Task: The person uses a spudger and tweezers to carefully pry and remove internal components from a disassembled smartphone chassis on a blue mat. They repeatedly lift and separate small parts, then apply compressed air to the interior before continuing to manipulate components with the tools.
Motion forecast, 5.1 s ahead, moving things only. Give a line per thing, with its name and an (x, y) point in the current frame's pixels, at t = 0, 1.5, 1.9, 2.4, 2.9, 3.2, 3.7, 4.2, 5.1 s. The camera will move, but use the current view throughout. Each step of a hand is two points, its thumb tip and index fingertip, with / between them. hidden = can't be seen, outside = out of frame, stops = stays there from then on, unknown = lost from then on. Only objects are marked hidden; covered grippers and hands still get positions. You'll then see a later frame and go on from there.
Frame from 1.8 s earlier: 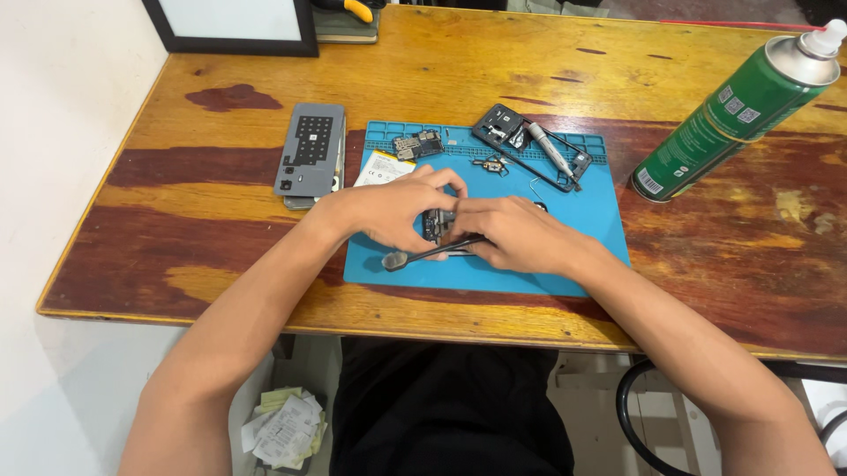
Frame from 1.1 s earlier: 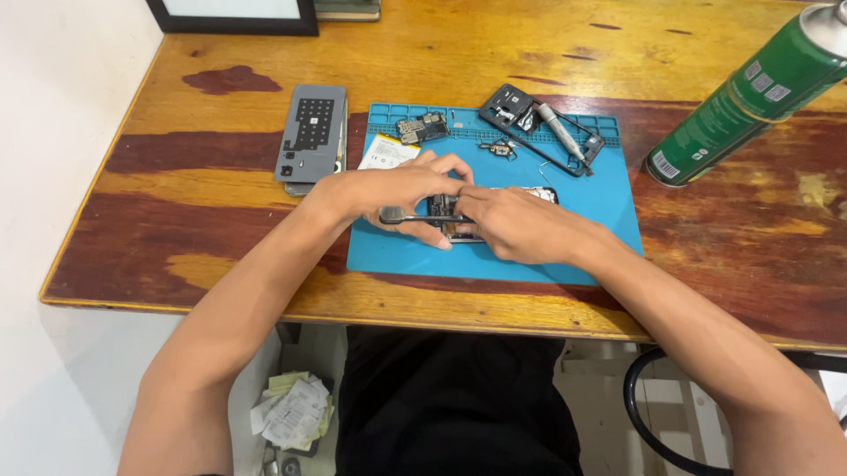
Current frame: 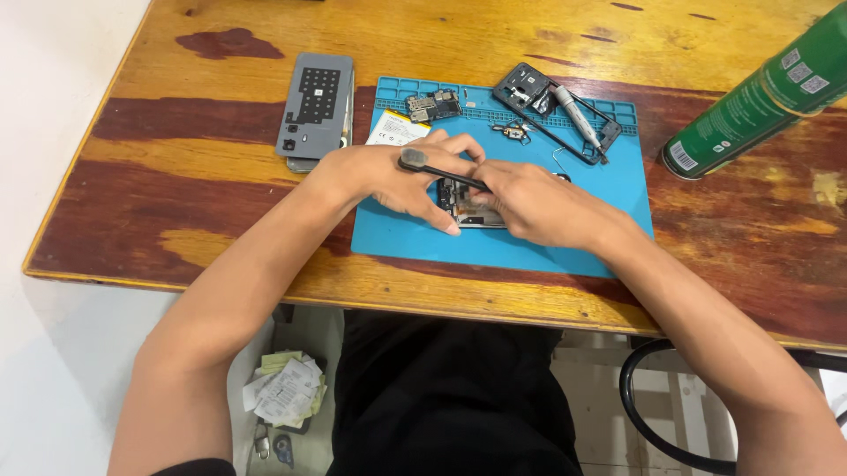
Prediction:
left hand: (452, 237)/(482, 181) (449, 228)/(477, 193) (451, 228)/(476, 192) (447, 226)/(480, 189) (453, 220)/(479, 188) (454, 213)/(474, 191) (447, 213)/(479, 186) stops
right hand: (493, 202)/(477, 188) (467, 211)/(475, 199) (469, 206)/(475, 196) (469, 206)/(475, 197) (476, 219)/(474, 204) (471, 215)/(477, 204) (471, 218)/(473, 202) (473, 210)/(475, 204) (475, 204)/(480, 195)

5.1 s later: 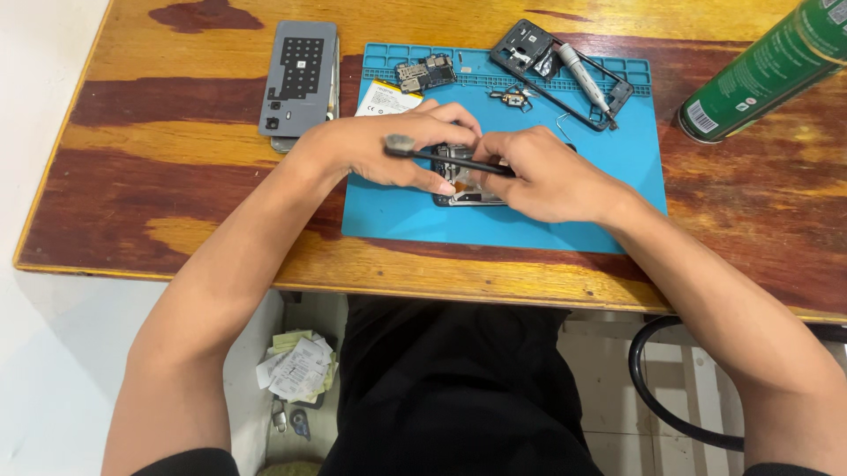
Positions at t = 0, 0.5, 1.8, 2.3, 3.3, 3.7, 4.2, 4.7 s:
black cleaning brush: (449, 159) (454, 136) (479, 124) (523, 182) (502, 189) (497, 188) (498, 167) hidden
left hand: (445, 195)/(473, 158) (447, 194)/(475, 144) (468, 180)/(469, 161) (465, 173)/(460, 163) (466, 174)/(460, 162) (466, 173)/(458, 164) (463, 172)/(461, 159) (460, 185)/(453, 166)
right hand: (473, 179)/(479, 169) (481, 172)/(478, 157) (496, 146)/(514, 133) (548, 171)/(582, 166) (529, 181)/(547, 177) (520, 179)/(554, 176) (523, 164)/(550, 156) outside

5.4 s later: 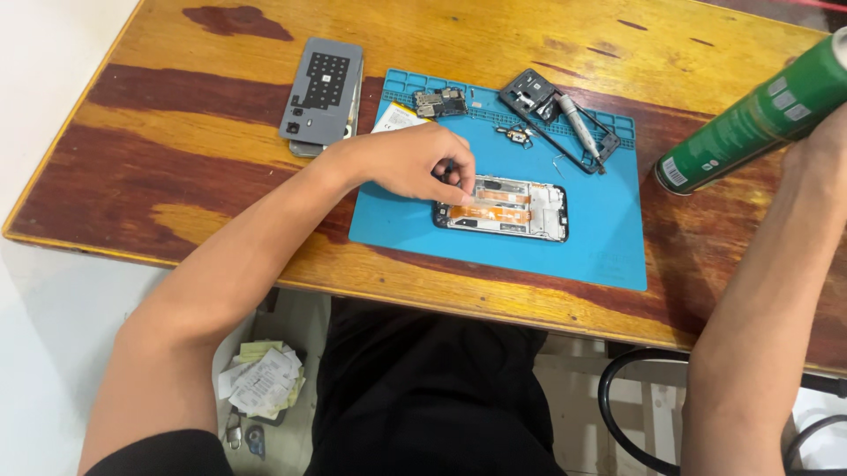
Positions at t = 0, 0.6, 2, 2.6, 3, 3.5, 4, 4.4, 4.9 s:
black cleaning brush: hidden (651, 87) (591, 137) (726, 72) hidden hidden hidden (521, 208) (517, 216)
green spray can with red straw: (754, 119) (638, 151) (599, 172) (659, 143) (753, 124) (751, 124) (757, 115) stops
left hand: (463, 205)/(459, 198) (467, 206)/(459, 197) (467, 202)/(461, 194) (468, 206)/(459, 196) (468, 205)/(460, 195) (470, 198)/(465, 188) (465, 196)/(474, 182) stops
right hand: (825, 48)/(808, 64) (616, 138)/(658, 134) (574, 174)/(610, 154) (664, 116)/(696, 122) outside/(819, 68) outside/(820, 60) unknown

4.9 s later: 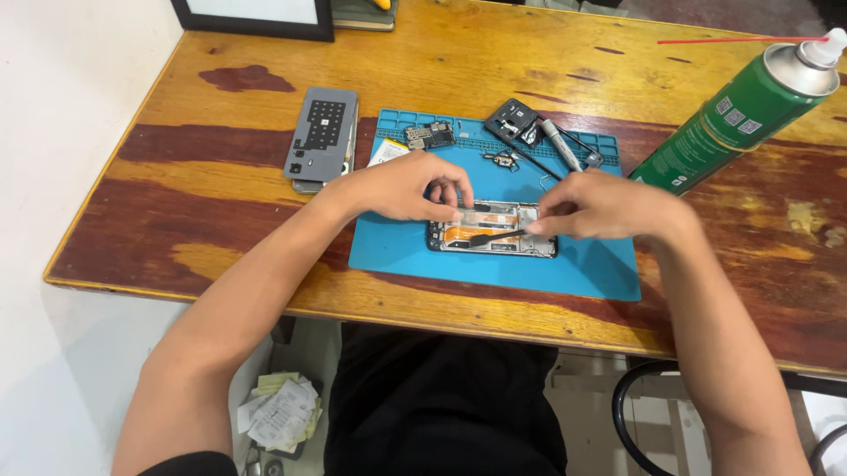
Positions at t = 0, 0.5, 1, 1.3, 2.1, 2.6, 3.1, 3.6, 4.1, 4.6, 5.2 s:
black cleaning brush: (510, 234) (494, 237) (516, 236) (503, 238) (511, 238) (487, 237) (506, 232) (503, 235) (491, 236) (511, 233) (484, 234)

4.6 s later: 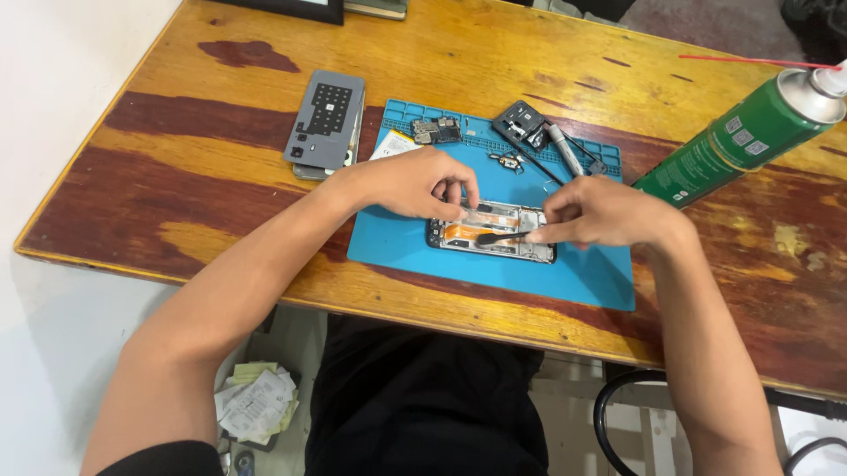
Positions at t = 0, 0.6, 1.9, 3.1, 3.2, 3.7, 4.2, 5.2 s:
black cleaning brush: (513, 237) (487, 236) (505, 235) (491, 240) (502, 241) (505, 236) (484, 238) (505, 239)
left hand: (458, 220)/(470, 208) (458, 219)/(469, 209) (430, 224)/(430, 199) (423, 233)/(428, 194) stops
right hand: (524, 243)/(555, 248) (514, 244)/(542, 246) (515, 239)/(530, 239) (516, 243)/(541, 242) (518, 244)/(545, 246) (515, 244)/(549, 252) (506, 245)/(532, 247) (507, 247)/(539, 252)

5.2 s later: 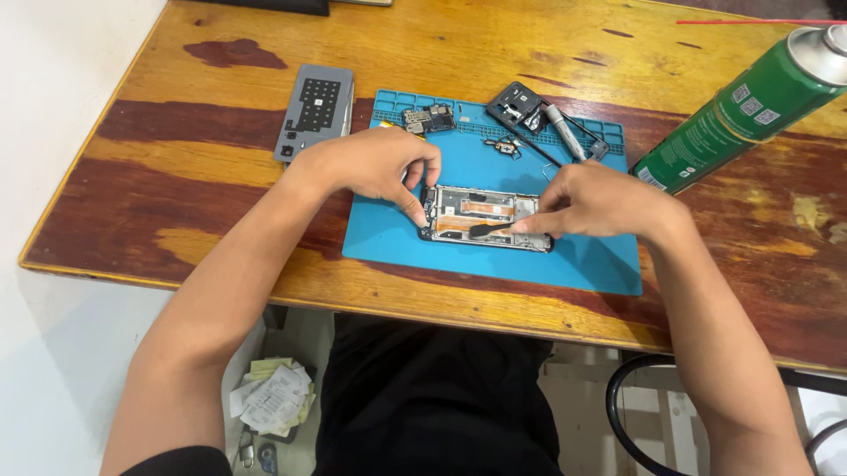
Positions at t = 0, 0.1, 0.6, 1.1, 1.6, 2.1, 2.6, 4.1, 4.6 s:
black cleaning brush: (504, 226) (480, 228) (480, 227) (506, 226) (497, 221) (475, 224) (488, 229) (480, 229) (509, 229)
left hand: (417, 228)/(422, 185) (417, 227)/(423, 184) (416, 226)/(422, 183) (416, 228)/(422, 184) (415, 228)/(421, 184) (416, 229)/(422, 184) (415, 228)/(421, 184) (414, 229)/(421, 184) (434, 224)/(436, 196)
right hand: (507, 235)/(541, 237) (499, 234)/(526, 232) (499, 234)/(529, 232) (509, 234)/(544, 235) (503, 233)/(539, 234) (496, 233)/(525, 233) (503, 238)/(535, 235) (492, 228)/(519, 226) (527, 243)/(520, 234)

